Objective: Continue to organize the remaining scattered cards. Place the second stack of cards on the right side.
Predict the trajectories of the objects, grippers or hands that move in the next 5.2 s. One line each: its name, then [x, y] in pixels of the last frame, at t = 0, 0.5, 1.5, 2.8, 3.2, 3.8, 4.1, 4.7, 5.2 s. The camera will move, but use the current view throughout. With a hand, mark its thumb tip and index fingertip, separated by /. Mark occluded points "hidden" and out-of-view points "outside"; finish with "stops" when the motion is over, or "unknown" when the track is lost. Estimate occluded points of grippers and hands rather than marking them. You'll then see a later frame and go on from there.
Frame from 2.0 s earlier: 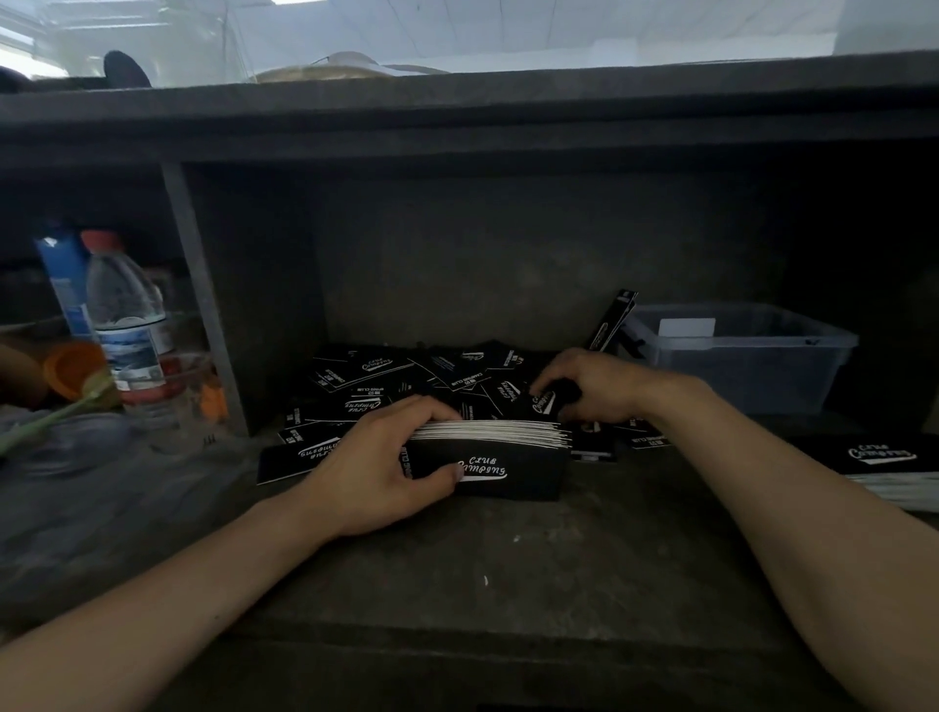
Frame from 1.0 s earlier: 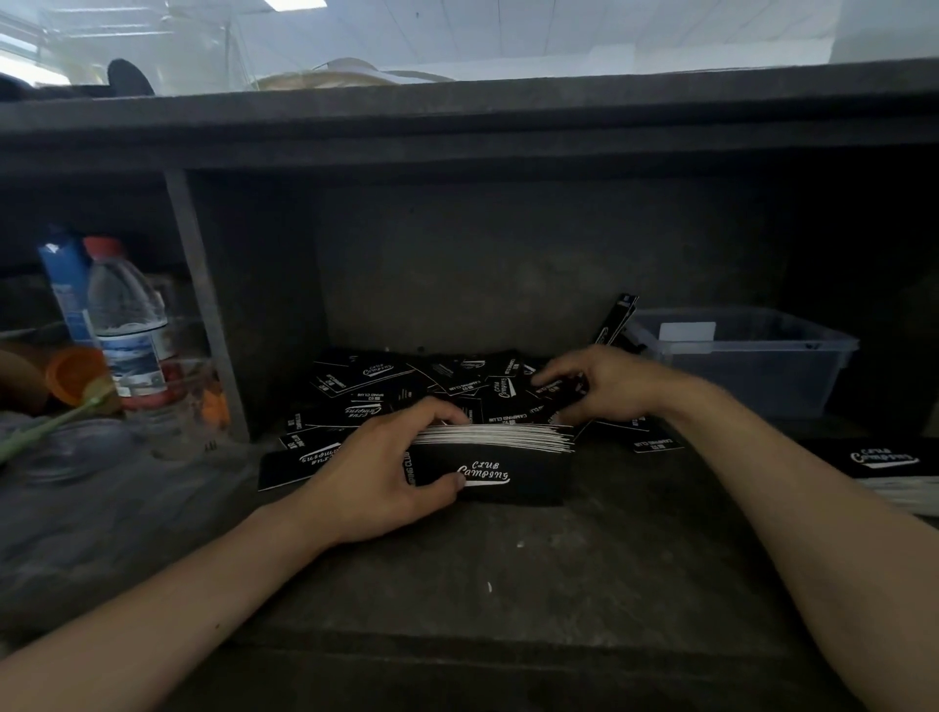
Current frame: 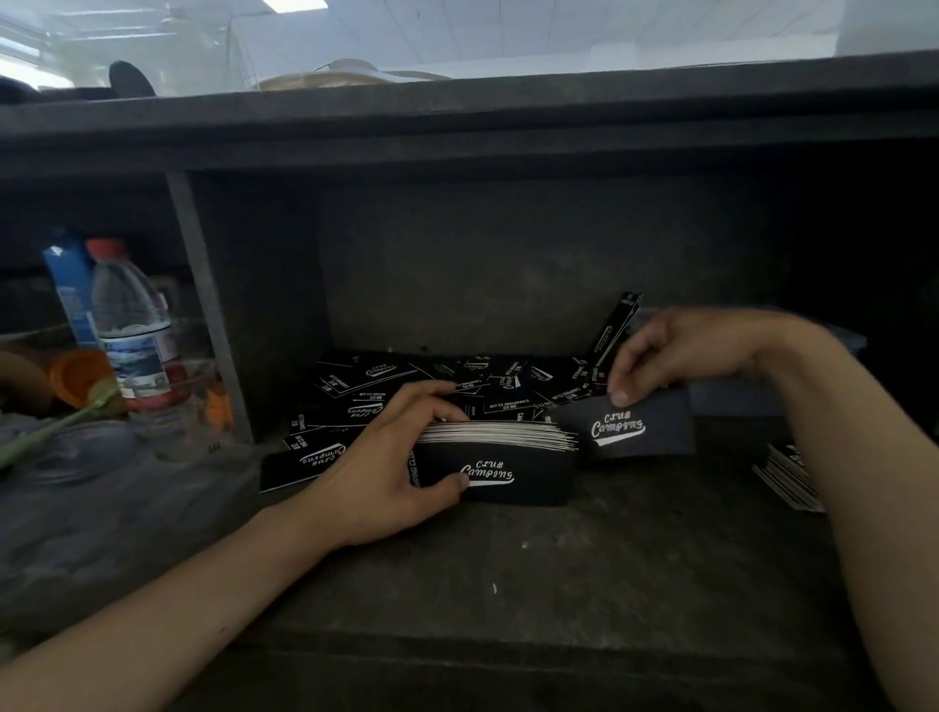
stack of black cards: [493, 462] [494, 462] [496, 462] [804, 522] [923, 536] [907, 520] stops
pile of scattered black cards: [462, 388] [462, 388] [462, 388] [462, 388] [462, 388] [458, 409] [452, 398] [480, 410] [460, 402]
left hand: [468, 482]/[468, 421] [467, 480]/[461, 402] [468, 480]/[463, 411] [784, 530]/[771, 510] [930, 527]/[846, 489] [406, 453]/[338, 399] [468, 438]/[422, 386] [452, 402]/[421, 365] [437, 460]/[426, 392]
right hand: [621, 409]/[613, 398] [533, 383]/[508, 379] [538, 394]/[530, 380] [918, 509]/[935, 468] outside [520, 432]/[558, 375] [493, 400]/[513, 376] [555, 355]/[585, 351] [523, 433]/[506, 414]

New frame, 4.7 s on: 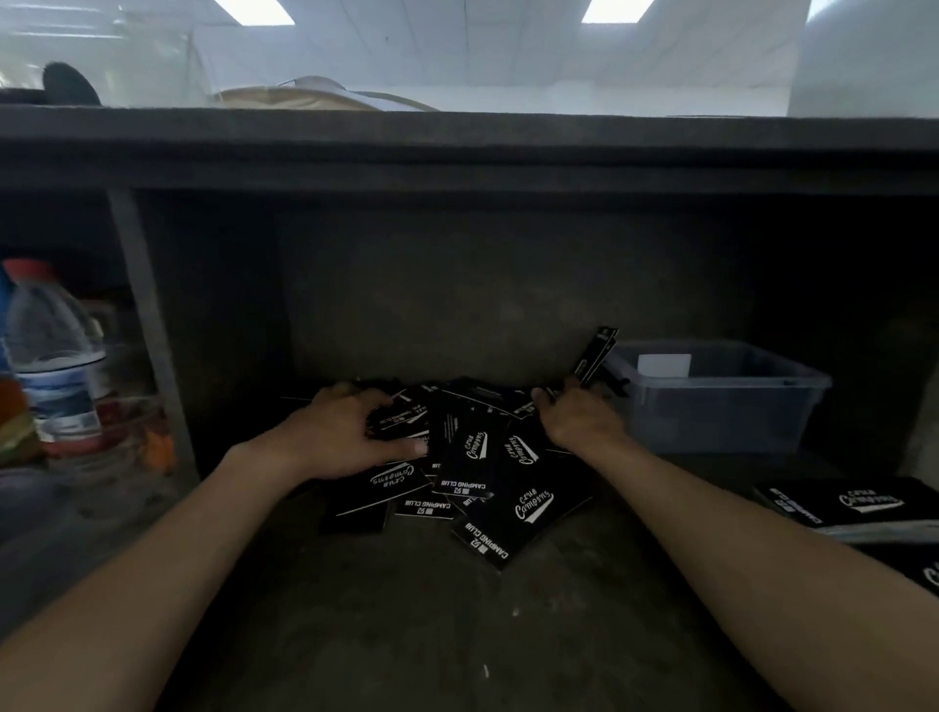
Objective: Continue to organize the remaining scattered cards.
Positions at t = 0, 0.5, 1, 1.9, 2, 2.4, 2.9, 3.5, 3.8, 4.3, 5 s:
pile of scattered black cards: [462, 455] [447, 457] [450, 446] [412, 450] stops
stack of black cards: hidden hidden [480, 480] [452, 496] [452, 500] [451, 501] [455, 507] [456, 506] [456, 505] [468, 504] [470, 515]
black card with white logo: hidden hidden hidden [485, 430] [497, 428] [526, 440] [570, 498] [570, 480] [482, 426] hidden hidden
black card with white logo: hidden hidden hidden hidden hidden hidden hidden hidden hidden [504, 454] [481, 480]
left hand: [433, 447]/[395, 401] [415, 512]/[401, 431] [445, 479]/[423, 436] [409, 512]/[418, 508] [412, 502]/[416, 505] [407, 511]/[422, 505] [422, 516]/[430, 513] [418, 520]/[417, 519] [432, 524]/[423, 507] [443, 522]/[453, 487] [449, 538]/[436, 449]
right hand: [535, 389]/[563, 385] [508, 479]/[489, 458] [510, 489]/[498, 436] [499, 456]/[509, 424] [507, 431]/[518, 421] [538, 389]/[546, 368] [519, 475]/[501, 434] [531, 442]/[529, 425] [529, 412]/[530, 380] [530, 433]/[518, 423] [506, 478]/[490, 473]

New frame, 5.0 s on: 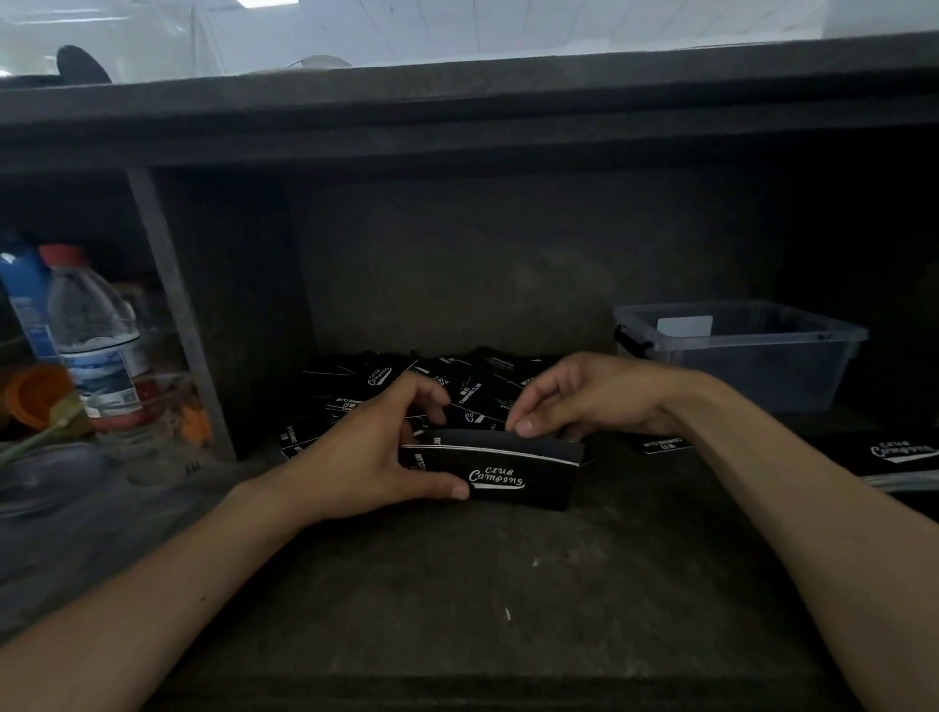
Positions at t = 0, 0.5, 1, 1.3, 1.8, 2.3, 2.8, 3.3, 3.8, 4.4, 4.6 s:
stack of black cards: [489, 473] [485, 471] [482, 483] [475, 472] [473, 454] [484, 463] [484, 462] [481, 459] [479, 458] [474, 459] [454, 455]
black card with white logo: hidden [479, 407] [479, 407] [489, 413] [503, 392] hidden hidden hidden hidden hidden hidden
black card with white logo: hidden hidden hidden hidden [584, 434] [580, 429] [550, 374] hidden hidden hidden hidden
left hand: [469, 495]/[453, 412] [469, 492]/[444, 474] [468, 484]/[469, 439] [459, 475]/[461, 457] [451, 465]/[450, 451] [462, 481]/[478, 418] [448, 474]/[472, 431] [448, 473]/[475, 409] [448, 472]/[459, 426] [439, 474]/[447, 407] [420, 468]/[445, 432]
right hand: [524, 438]/[508, 434] [535, 396]/[529, 392] [514, 396]/[495, 388] [501, 423]/[481, 394] [520, 392]/[532, 375] [545, 410]/[564, 393] [562, 352]/[573, 319] [529, 354]/[526, 389] [568, 367]/[558, 345] [521, 367]/[520, 389] [494, 404]/[455, 368]

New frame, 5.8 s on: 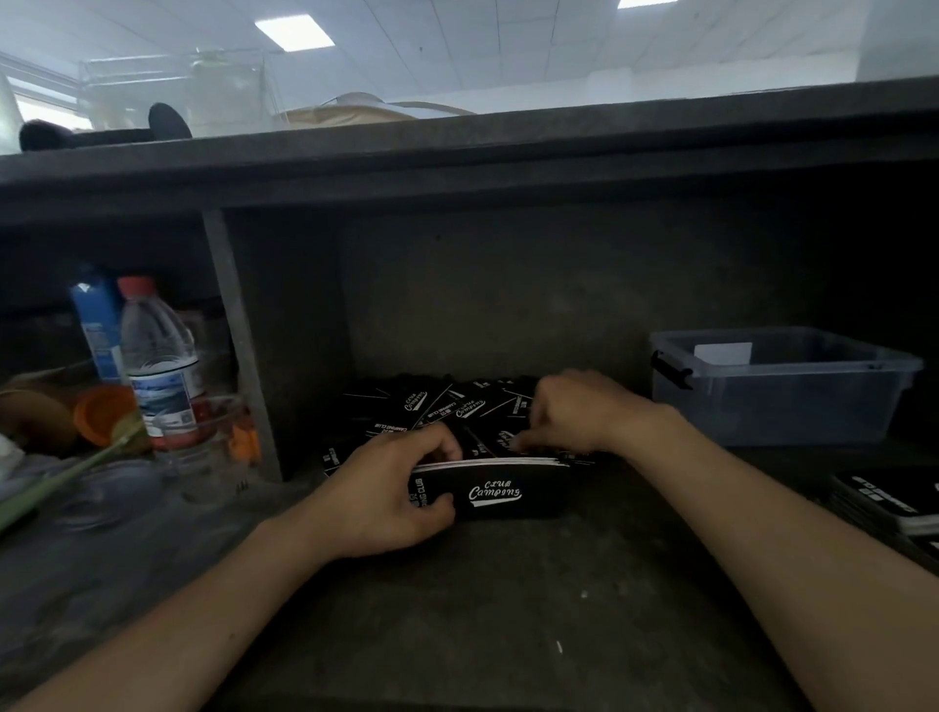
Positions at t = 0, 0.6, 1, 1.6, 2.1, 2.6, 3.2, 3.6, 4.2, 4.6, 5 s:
black card with white logo: hidden hidden hidden hidden hidden hidden hidden hidden hidden [604, 440] [587, 370]
left hand: [457, 502]/[465, 473] [453, 499]/[462, 482] [456, 496]/[454, 468] [465, 497]/[478, 477] [464, 502]/[469, 460] [467, 504]/[471, 484] [461, 502]/[472, 422] [471, 498]/[487, 461] [464, 502]/[486, 459] [470, 506]/[476, 454] [471, 507]/[476, 462]
right hand: [510, 441]/[545, 447] [553, 446]/[507, 417] [562, 424]/[551, 410] [546, 429]/[532, 418] [522, 450]/[522, 416] [533, 454]/[505, 414] [528, 446]/[528, 455] [580, 412]/[574, 386] [555, 463]/[559, 411] [588, 444]/[617, 419] [609, 366]/[603, 355]

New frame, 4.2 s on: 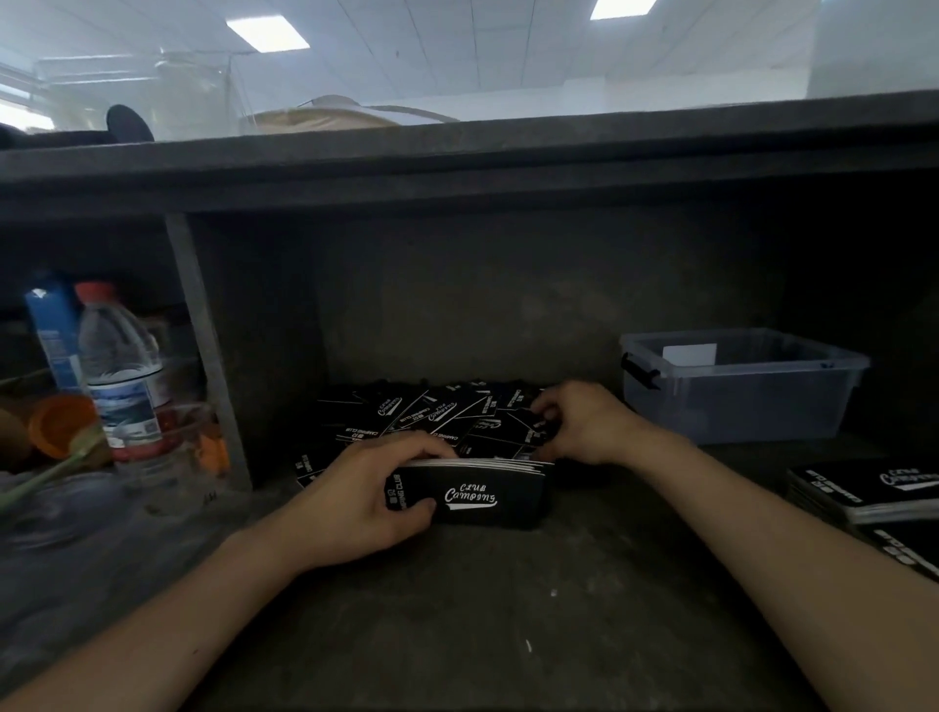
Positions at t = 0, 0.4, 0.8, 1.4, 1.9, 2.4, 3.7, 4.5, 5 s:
black card with white logo: hidden [576, 440] [558, 371] hidden hidden hidden hidden hidden hidden
black card with white logo: hidden hidden hidden hidden [558, 432] [539, 406] hidden hidden hidden
black card with white logo: hidden hidden hidden hidden hidden hidden hidden [545, 443] [556, 409]
left hand: [437, 504]/[459, 461] [443, 508]/[448, 457] [444, 510]/[448, 465] [440, 501]/[464, 444] [442, 501]/[467, 448] [443, 503]/[465, 451] [447, 511]/[461, 467] [449, 512]/[452, 472] [446, 513]/[446, 480]
right hand: [528, 464]/[532, 412] [560, 444]/[589, 419] [579, 367]/[573, 357] [533, 438]/[528, 418] [560, 446]/[568, 407] [560, 384]/[549, 385] [573, 373]/[567, 376] [521, 448]/[579, 441] [569, 383]/[575, 384]

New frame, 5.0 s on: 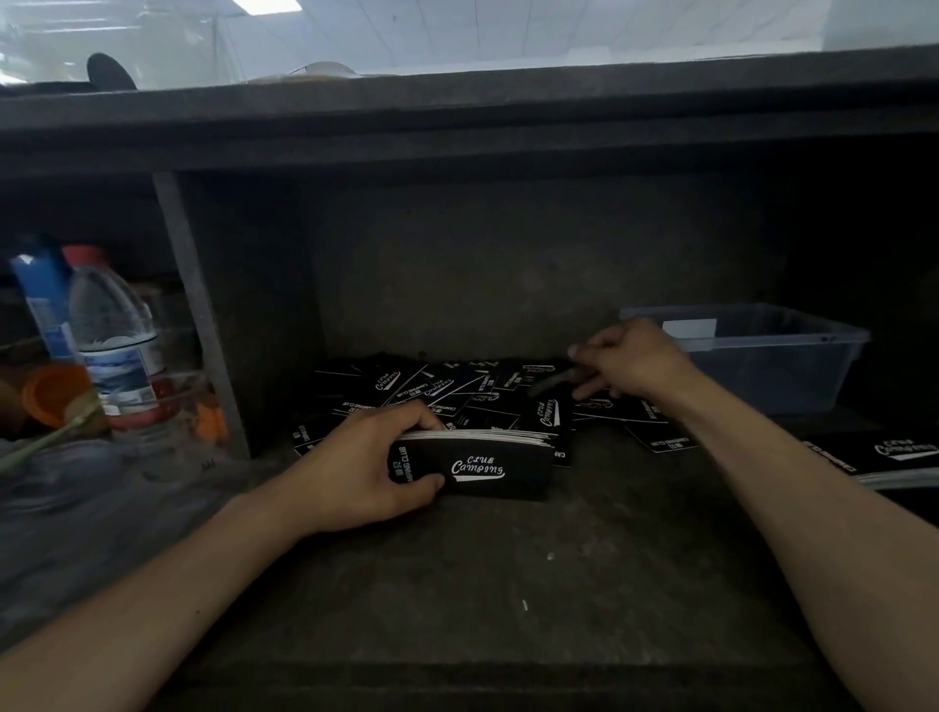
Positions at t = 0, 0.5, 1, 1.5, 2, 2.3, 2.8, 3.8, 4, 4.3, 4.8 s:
black card with white logo: [555, 382] [487, 413] hidden hidden hidden hidden hidden hidden hidden hidden hidden
black card with white logo: hidden hidden [554, 411] [492, 416] hidden hidden hidden hidden hidden hidden hidden
black card with white logo: hidden hidden hidden hidden [560, 419] [570, 413] [530, 367] hidden hidden hidden hidden
black card with white logo: hidden hidden hidden hidden hidden hidden hidden [548, 358] [518, 375] [518, 419] hidden
left hand: [444, 481]/[445, 448] [443, 481]/[438, 405] [447, 479]/[454, 441] [445, 476]/[452, 404] [447, 479]/[469, 418] [447, 478]/[468, 423] [447, 482]/[454, 431] [448, 482]/[470, 419] [443, 482]/[465, 422] [445, 480]/[450, 412] [446, 480]/[471, 414]
right hand: [568, 355]/[574, 357] [497, 410]/[502, 412] [571, 435]/[534, 400] [525, 409]/[515, 407] [550, 415]/[542, 391] [563, 417]/[560, 390] [539, 382]/[528, 307] [553, 348]/[573, 287] [524, 355]/[523, 323] [526, 421]/[526, 421] [544, 365]/[555, 376]

